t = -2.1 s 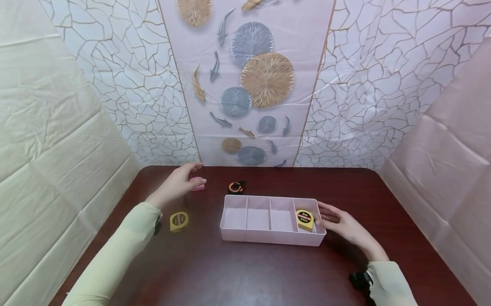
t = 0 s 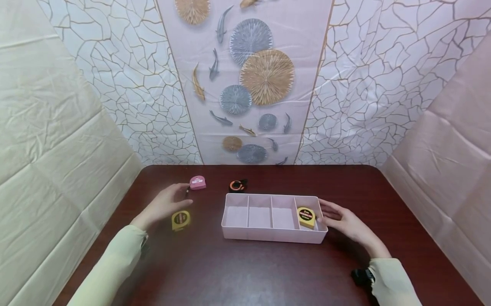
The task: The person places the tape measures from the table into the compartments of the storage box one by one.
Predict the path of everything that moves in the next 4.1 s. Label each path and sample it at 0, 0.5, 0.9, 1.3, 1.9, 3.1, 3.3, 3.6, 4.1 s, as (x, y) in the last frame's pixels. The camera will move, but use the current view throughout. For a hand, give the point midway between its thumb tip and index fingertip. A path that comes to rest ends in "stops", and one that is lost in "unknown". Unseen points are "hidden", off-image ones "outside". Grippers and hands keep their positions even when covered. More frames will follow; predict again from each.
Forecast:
left hand: (196, 192) (192, 199) (192, 205) (194, 211) (194, 217) stops

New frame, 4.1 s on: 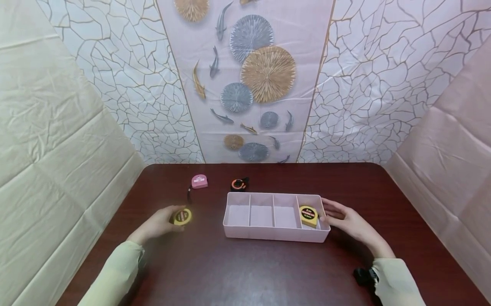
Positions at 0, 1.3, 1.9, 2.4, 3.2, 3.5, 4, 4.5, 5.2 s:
yellow tape measure: (182, 217) (174, 202) (171, 192) (168, 182) (158, 171) (155, 169) (151, 166) (152, 162) (161, 157)
left hand: (192, 217) (183, 202) (179, 192) (175, 181) (168, 171) (165, 168) (161, 166) (162, 163) (171, 158)

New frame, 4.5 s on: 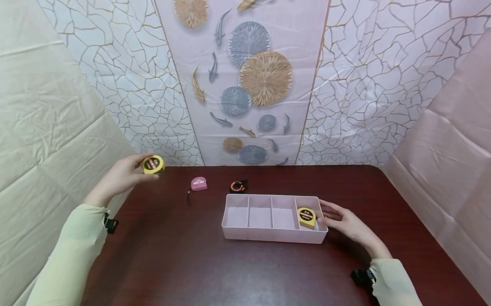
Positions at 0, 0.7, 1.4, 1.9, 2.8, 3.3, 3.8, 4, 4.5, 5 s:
yellow tape measure: (153, 164) (161, 159) (171, 154) (181, 150) (207, 145) (224, 144) (238, 141) (243, 140) (254, 137) (267, 134)
left hand: (162, 165) (171, 160) (180, 155) (191, 151) (215, 147) (230, 146) (246, 143) (250, 142) (263, 139) (275, 136)

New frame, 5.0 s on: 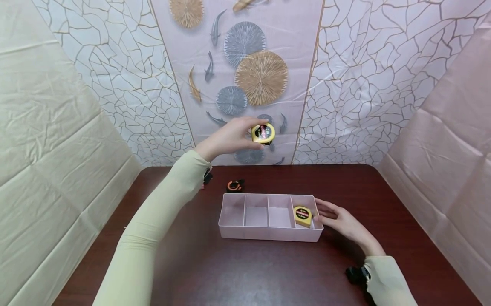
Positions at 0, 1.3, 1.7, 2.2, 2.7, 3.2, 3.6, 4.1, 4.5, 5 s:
yellow tape measure: (263, 133) (283, 126) (282, 135) (284, 145) (283, 157) (285, 169) (288, 175) (286, 179) (286, 187) (285, 195)
left hand: (271, 135) (291, 127) (289, 137) (291, 147) (292, 159) (294, 171) (296, 178) (294, 181) (293, 188) (292, 196)

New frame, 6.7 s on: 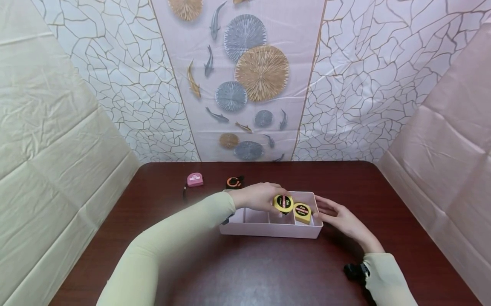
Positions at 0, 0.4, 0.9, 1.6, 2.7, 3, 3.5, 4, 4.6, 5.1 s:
yellow tape measure: (283, 203) (283, 206) (283, 206) (284, 206) (283, 204) (280, 214) stops
left hand: (290, 206) (291, 207) (291, 208) (291, 208) (289, 206) (291, 203) (290, 201) (282, 189) (261, 171) (244, 163)

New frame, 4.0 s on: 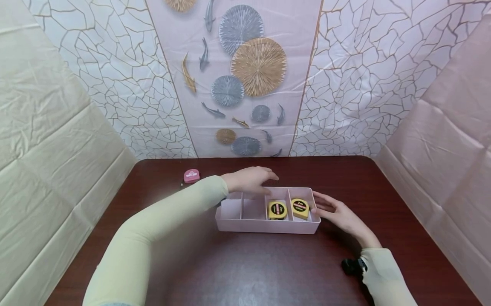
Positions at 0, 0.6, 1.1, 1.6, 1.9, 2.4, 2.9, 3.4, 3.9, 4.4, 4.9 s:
left hand: (280, 186) (258, 168) (241, 160) (223, 159) (214, 164) (207, 168) (202, 170) (201, 173) stops

